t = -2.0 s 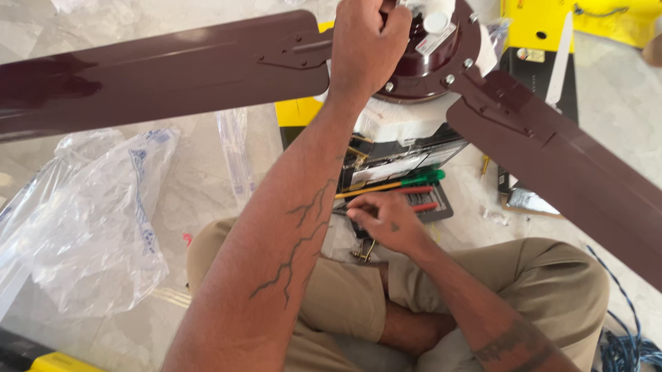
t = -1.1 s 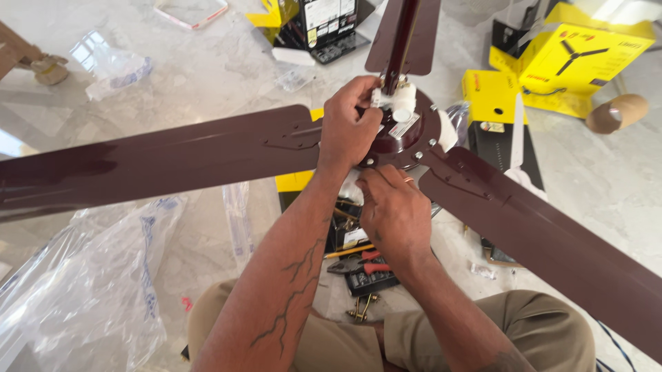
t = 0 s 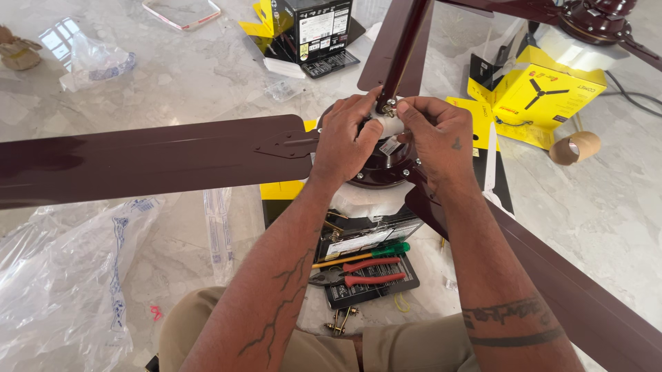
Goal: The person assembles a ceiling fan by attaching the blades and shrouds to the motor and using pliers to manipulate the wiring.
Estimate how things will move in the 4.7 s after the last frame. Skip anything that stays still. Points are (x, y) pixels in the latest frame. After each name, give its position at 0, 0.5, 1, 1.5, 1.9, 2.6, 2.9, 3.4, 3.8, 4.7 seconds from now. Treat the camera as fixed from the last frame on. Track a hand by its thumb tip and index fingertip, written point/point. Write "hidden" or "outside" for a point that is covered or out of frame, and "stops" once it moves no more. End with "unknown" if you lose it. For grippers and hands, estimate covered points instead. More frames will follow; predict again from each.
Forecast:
left hand: (375, 124)/(380, 88) (371, 123)/(377, 92) (371, 123)/(377, 92) (372, 124)/(375, 91) (370, 124)/(375, 93) (369, 121)/(374, 92) (368, 121)/(374, 92) (372, 123)/(374, 94) (375, 125)/(374, 94) (388, 134)/(371, 98)
right hand: (401, 106)/(398, 104) (395, 106)/(393, 106) (399, 110)/(397, 106) (401, 107)/(397, 103) (394, 107)/(389, 107) (391, 106)/(388, 105) (388, 108)/(386, 100) (390, 112)/(393, 111) (392, 101)/(397, 116) (358, 315)/(360, 308)

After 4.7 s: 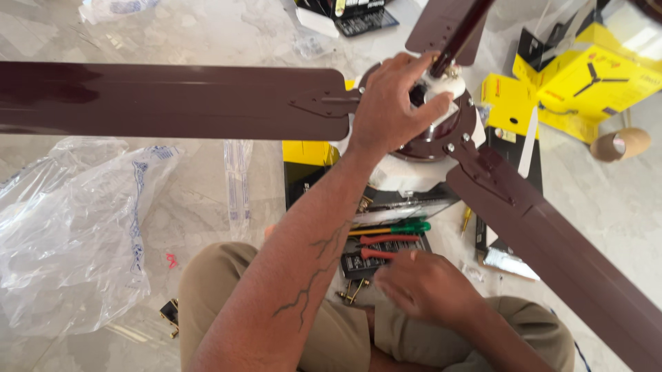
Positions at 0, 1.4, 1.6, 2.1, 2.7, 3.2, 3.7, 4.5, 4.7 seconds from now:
red-handled pliers: (374, 247) (492, 267) (561, 157) (544, 86) (532, 78) (526, 78) (519, 86) (512, 100) (517, 102)
left hand: (448, 97)/(434, 52) (441, 63)/(444, 45) (443, 64)/(445, 45) (447, 66)/(448, 47) (449, 67)/(451, 45) (445, 75)/(445, 54) (439, 75)/(443, 58) (439, 76)/(443, 66) (430, 76)/(450, 30)
right hand: (380, 285)/(382, 279) (500, 276)/(483, 283) (601, 208)/(563, 179) (577, 137)/(603, 59) (533, 91)/(600, 49) (567, 97)/(588, 55) (568, 117)/(537, 79) (552, 129)/(524, 96) (549, 143)/(529, 112)

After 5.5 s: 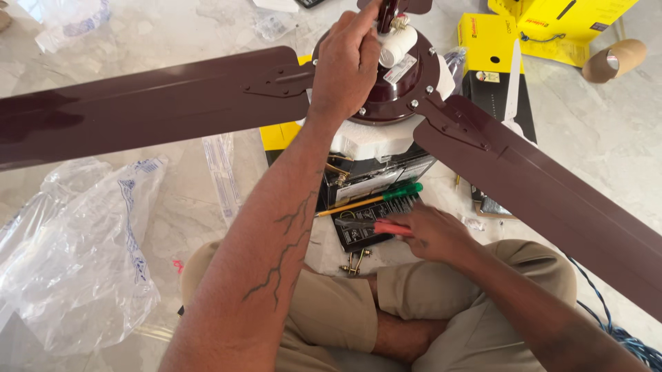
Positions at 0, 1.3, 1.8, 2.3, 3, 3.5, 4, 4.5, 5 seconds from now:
red-handled pliers: (381, 226) (366, 212) stops
maroon canopy cup with gold logo: (453, 64) (453, 64) (453, 64) (453, 64) (453, 64) (453, 64) (453, 64) (454, 60) outside
clear outer plastic bag: (454, 62) (454, 62) (454, 62) (454, 62) (454, 62) (454, 62) (454, 62) (454, 56) outside
left hand: (371, 36)/outside (375, 24)/outside (374, 23)/outside (373, 24)/outside (377, 27)/outside (377, 32)/(376, 6) (375, 31)/(369, 9) (377, 32)/(374, 12) (354, 37)/(353, 28)
right hand: (400, 241)/(385, 226) (414, 23)/(410, 14) (396, 27)/(402, 14) (405, 9)/(411, 21) outside (582, 51)/(583, 52) (456, 80)/(449, 46) (457, 69)/(458, 61) outside

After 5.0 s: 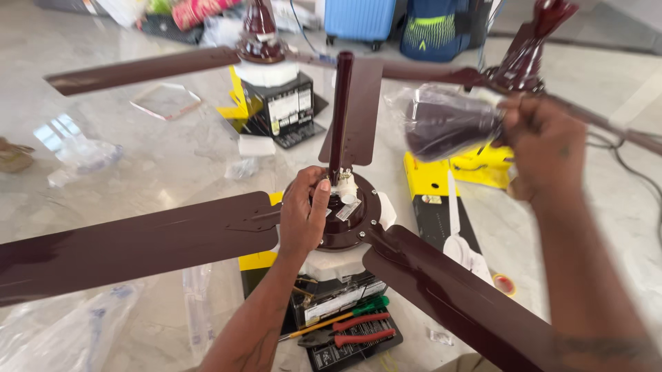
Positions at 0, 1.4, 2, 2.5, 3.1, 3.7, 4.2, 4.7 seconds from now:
maroon canopy cup with gold logo: (453, 124) (410, 183) (396, 204) (385, 184) (381, 214) (323, 173) (362, 190) (449, 185)
plain maroon canopy cup: hidden hidden hidden hidden hidden (287, 196) (335, 210) (324, 195)
clear outer plastic bag: (447, 121) (405, 182) (394, 214) (374, 190) (366, 216) (475, 129) (306, 132) (306, 132)
left hand: (325, 183)/(326, 174) (390, 257)/(376, 211) (385, 269)/(392, 245) (360, 233)/(320, 174) (380, 273)/(374, 229) (314, 213)/(319, 189) (339, 235)/(368, 226) (285, 203)/(314, 190)
right hand: (505, 116)/(498, 112) (454, 205)/(421, 188) (462, 215)/(424, 200) (451, 206)/(418, 190) (434, 215)/(429, 226) (465, 203)/(500, 173) (392, 225)/(401, 178) (479, 209)/(453, 186)

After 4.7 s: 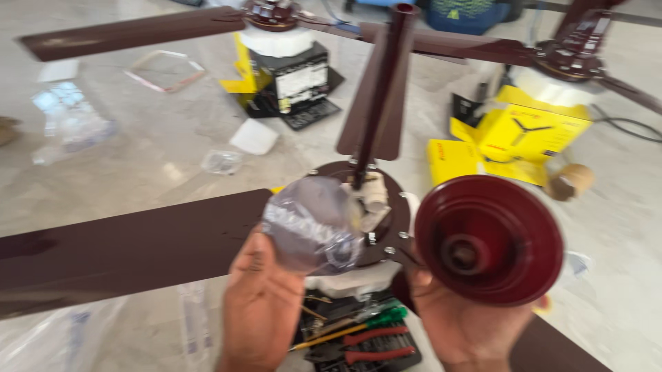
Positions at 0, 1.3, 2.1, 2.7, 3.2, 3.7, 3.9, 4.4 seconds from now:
maroon canopy cup with gold logo: (486, 240) (374, 263) (373, 271) (485, 263) (423, 278) (411, 283) stops
plain maroon canopy cup: (310, 224) (320, 356) (317, 366) (325, 370) (340, 355) (326, 272) (345, 272) (327, 271)
clear inner plastic bag: (313, 227) (320, 356) (320, 366) (330, 370) (337, 355) (321, 264) (342, 262) (321, 264)
left hand: (258, 236)/(297, 216) (348, 310)/(364, 305) (329, 289)/(355, 302) (360, 295)/(367, 266) (333, 254)/(348, 257) (238, 247)/(268, 243) (294, 252)/(325, 252) (340, 318)/(343, 259)
right hand: (509, 257)/(469, 214) (366, 304)/(407, 261) (362, 318)/(414, 216) (486, 312)/(548, 231) (441, 284)/(469, 240) (310, 357)/(345, 257) (323, 315)/(366, 234) (359, 314)/(375, 261)

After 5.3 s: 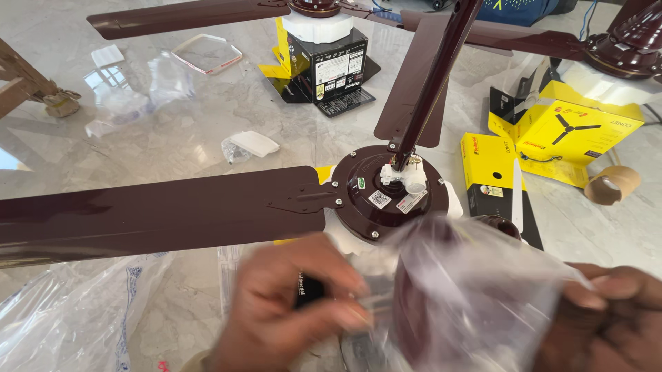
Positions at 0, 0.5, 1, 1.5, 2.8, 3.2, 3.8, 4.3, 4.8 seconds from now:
plain maroon canopy cup: (455, 300) (454, 297) (410, 257) (416, 244) (441, 281) (426, 272) (422, 267) (401, 271) (401, 274)
clear inner plastic bag: (471, 295) (480, 286) (436, 242) (436, 236) hidden hidden hidden hidden hidden
left hand: (345, 299)/(329, 262) (395, 292)/(371, 284) (370, 267)/(387, 231) (397, 300)/(399, 228) (426, 316)/(422, 314) (431, 327)/(448, 292) (379, 286)/(404, 293) (366, 280)/(383, 245) (359, 286)/(394, 251)
right hand: (575, 285)/(578, 277) (629, 271)/(605, 258) (572, 322)/(540, 273) (495, 287)/(510, 280) (555, 286)/(452, 238) (516, 268)/(452, 222) (406, 312)/(458, 227) (375, 326)/(414, 243) (377, 325)/(420, 239)

